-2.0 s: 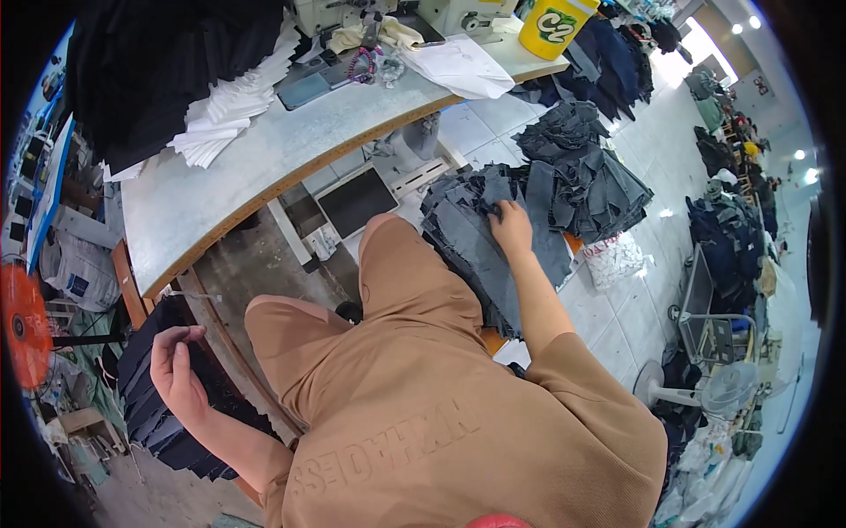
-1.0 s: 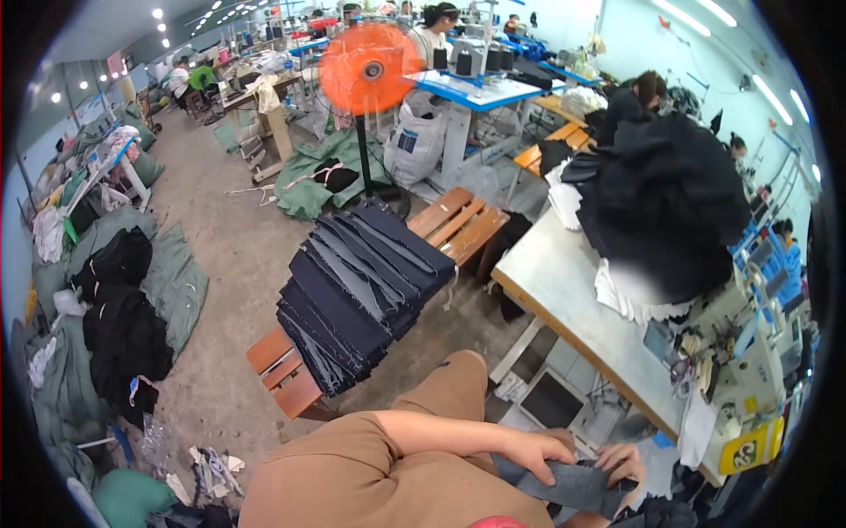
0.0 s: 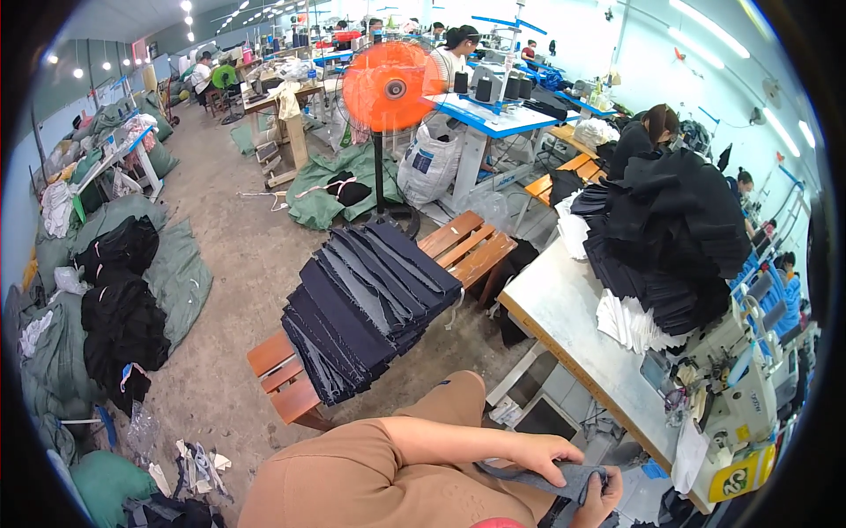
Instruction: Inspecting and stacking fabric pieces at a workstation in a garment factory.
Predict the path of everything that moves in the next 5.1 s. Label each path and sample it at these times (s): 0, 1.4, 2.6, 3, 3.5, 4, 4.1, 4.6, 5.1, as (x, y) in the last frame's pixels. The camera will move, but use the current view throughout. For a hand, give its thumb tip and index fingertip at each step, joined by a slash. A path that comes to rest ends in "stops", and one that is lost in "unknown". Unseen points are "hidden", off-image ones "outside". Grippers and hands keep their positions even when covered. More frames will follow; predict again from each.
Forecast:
dark denim strip with grey reverse: (562, 480) (540, 451) (578, 460) (580, 465) (585, 462) (581, 468) (581, 469) (573, 459) (557, 467)
left hand: (555, 488)/(566, 475) (548, 439)/(552, 437) (587, 454)/(579, 447) (589, 451)/(579, 446) (588, 450)/(584, 444) (585, 448)/(578, 441) (581, 451)/(574, 443) (571, 450)/(576, 441) (567, 456)/(559, 453)
right hand: (598, 472)/(597, 468) (517, 490)/(517, 476) (603, 442)/(617, 436) (587, 449)/(605, 443) (590, 451)/(606, 441) (589, 457)/(600, 450) (593, 465)/(600, 449) (583, 457)/(587, 453) (569, 462)/(572, 458)

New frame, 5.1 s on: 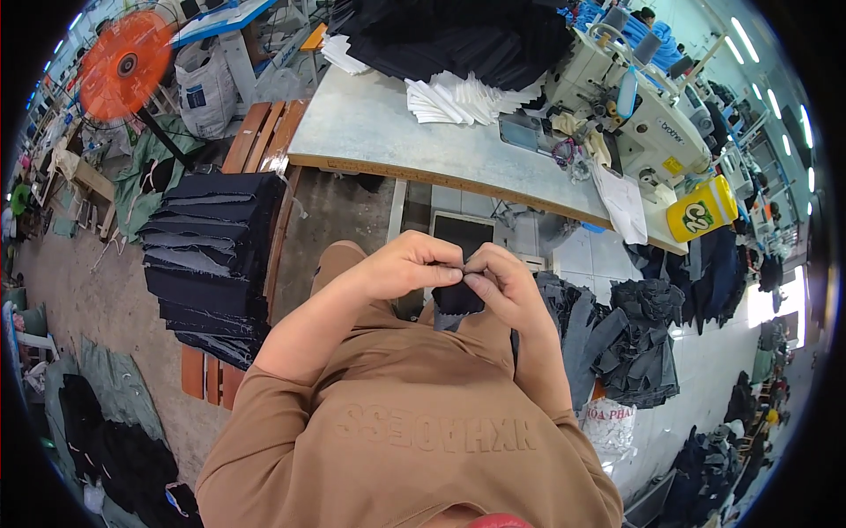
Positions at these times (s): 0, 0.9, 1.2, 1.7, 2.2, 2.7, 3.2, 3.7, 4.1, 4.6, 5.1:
dark denim strip with grey reverse: (457, 294) (460, 270) (409, 256) (466, 307) (434, 290) (438, 282) (520, 244) (509, 259) (495, 281) stops
left hand: (457, 278)/(446, 278) (426, 212)/(434, 209) (327, 189)/(337, 178) (446, 305)/(462, 295) (423, 273)/(423, 265) (423, 265)/(431, 255) (493, 280)/(480, 273) (494, 236)/(483, 236) (494, 237)/(482, 236) (491, 247)/(480, 243) (475, 256)/(465, 252)
right hand: (468, 280)/(469, 274) (493, 302)/(457, 270) (483, 325)/(464, 313) (469, 302)/(457, 292) (443, 337)/(436, 320) (445, 335)/(443, 314) (516, 218)/(524, 206) (504, 233)/(514, 215) (501, 234)/(510, 219) (503, 242)/(514, 233) (521, 272)/(507, 249)

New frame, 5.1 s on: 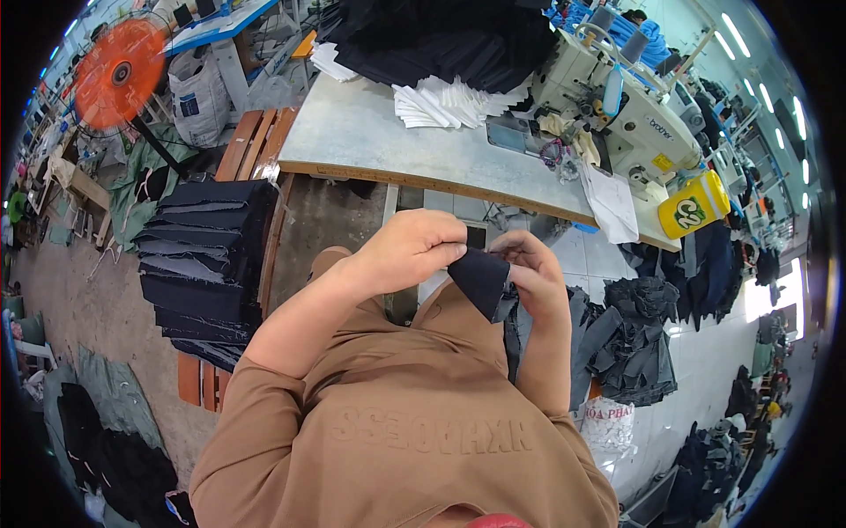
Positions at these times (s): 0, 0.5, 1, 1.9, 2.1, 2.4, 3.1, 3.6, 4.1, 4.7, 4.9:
dark denim strip with grey reverse: (482, 281) (476, 289) (492, 261) (439, 194) (420, 160) (427, 161) (419, 161) (420, 160) (375, 169) (177, 290) (190, 295)
left hand: (461, 257)/(451, 253) (458, 262)/(452, 256) (451, 263)/(474, 225) (339, 176)/(346, 175) (335, 130)/(334, 125) (404, 143)/(383, 117) (394, 138)/(369, 111) (376, 132)/(352, 108) (292, 150)/(282, 157) (134, 274)/(132, 267) (147, 275)/(144, 266)
right hand: (507, 271)/(493, 249) (480, 265)/(483, 265) (496, 235)/(488, 231) (551, 184)/(544, 184) (505, 165)/(510, 181) (498, 167)/(513, 176) (452, 204)/(474, 160) (473, 194)/(484, 162) (471, 171)/(477, 163) (245, 296)/(225, 284) (259, 330)/(228, 315)

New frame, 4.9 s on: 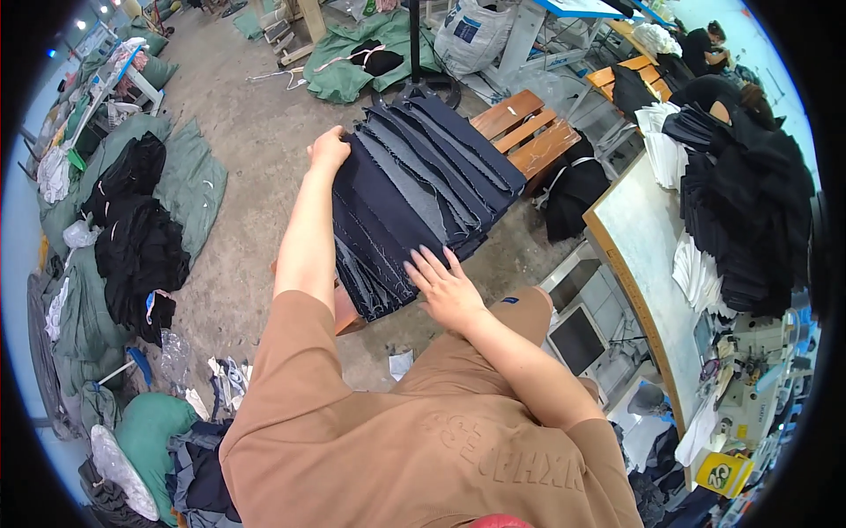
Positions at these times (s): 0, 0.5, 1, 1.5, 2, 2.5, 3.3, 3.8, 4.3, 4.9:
dark denim strip with grey reverse: hidden hidden hidden hidden hidden (593, 447) (623, 468) (617, 416) (580, 447) (593, 434)
left hand: (344, 144)/(345, 133) (316, 132)/(311, 128) (555, 349)/(558, 347) (552, 369)/(549, 372) (546, 367)/(543, 370) (542, 365)/(542, 368) (610, 450)/(617, 445) (616, 390)/(629, 379) (594, 445)/(592, 436) (579, 435)/(583, 430)
right hand: (427, 303)/(413, 266) (451, 325)/(445, 292) (682, 517)/(685, 503) outside/(678, 524) unknown

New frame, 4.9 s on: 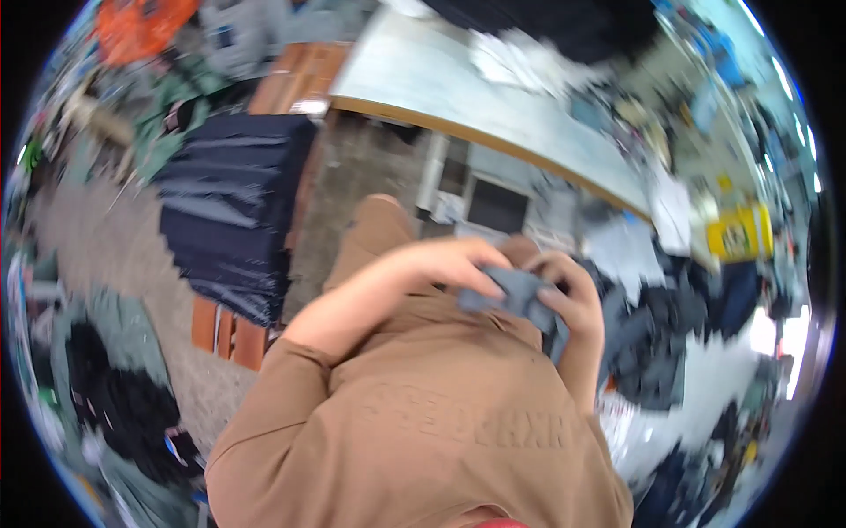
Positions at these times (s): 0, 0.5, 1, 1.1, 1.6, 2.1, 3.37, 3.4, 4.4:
dark denim strip with grey reverse: (513, 293) (473, 279) (467, 273) (469, 271) (576, 240) (534, 268) (543, 305) (542, 308) (525, 285)
left hand: (496, 303)/(505, 295) (481, 265)/(487, 259) (472, 254)/(480, 245) (473, 251)/(478, 240) (555, 298)/(535, 293) (546, 241)/(531, 234) (544, 272)/(528, 266) (541, 277)/(524, 270) (525, 266)/(515, 257)
right hand: (540, 300)/(546, 293) (488, 323)/(475, 308) (480, 332)/(479, 316) (483, 331)/(483, 316) (587, 207)/(595, 192) (558, 235)/(569, 218) (548, 274)/(560, 261) (547, 277)/(558, 263) (542, 270)/(546, 260)

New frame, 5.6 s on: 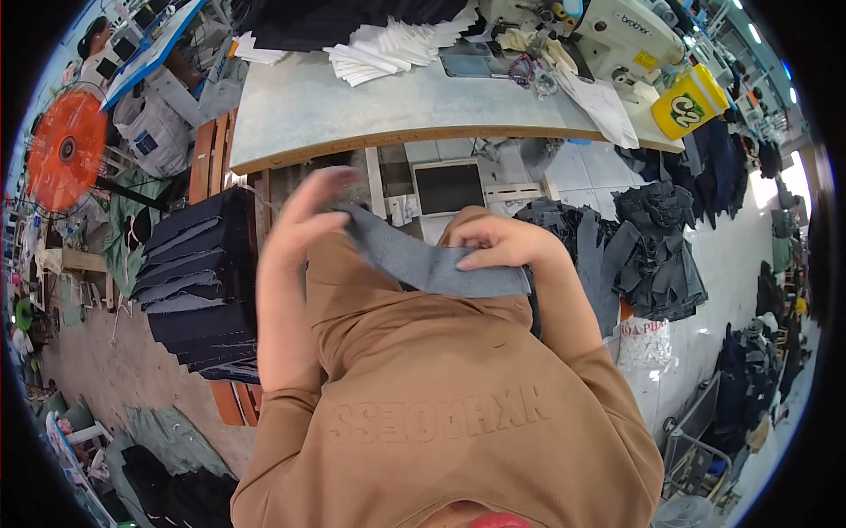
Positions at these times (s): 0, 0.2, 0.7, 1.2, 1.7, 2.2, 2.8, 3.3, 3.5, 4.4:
dark denim strip with grey reverse: (423, 263) (472, 269) (423, 262) (414, 259) (458, 182) (473, 232) (466, 231) (471, 243) (474, 248) (456, 263)
left hand: (351, 228)/(359, 178) (434, 273)/(458, 234) (408, 258)/(420, 247) (397, 241)/(403, 230) (437, 232)/(424, 229) (459, 192)/(450, 194) (455, 194)/(444, 196) (445, 194)/(437, 202) (439, 207)/(430, 209) (440, 217)/(431, 218)
right hand: (463, 269)/(462, 260) (450, 263)/(454, 253) (456, 299)/(437, 290) (448, 316)/(438, 299) (473, 186)/(474, 164) (475, 181)/(480, 163) (471, 189)/(478, 166) (467, 198)/(473, 181) (486, 203)/(479, 189) (455, 231)/(461, 222)

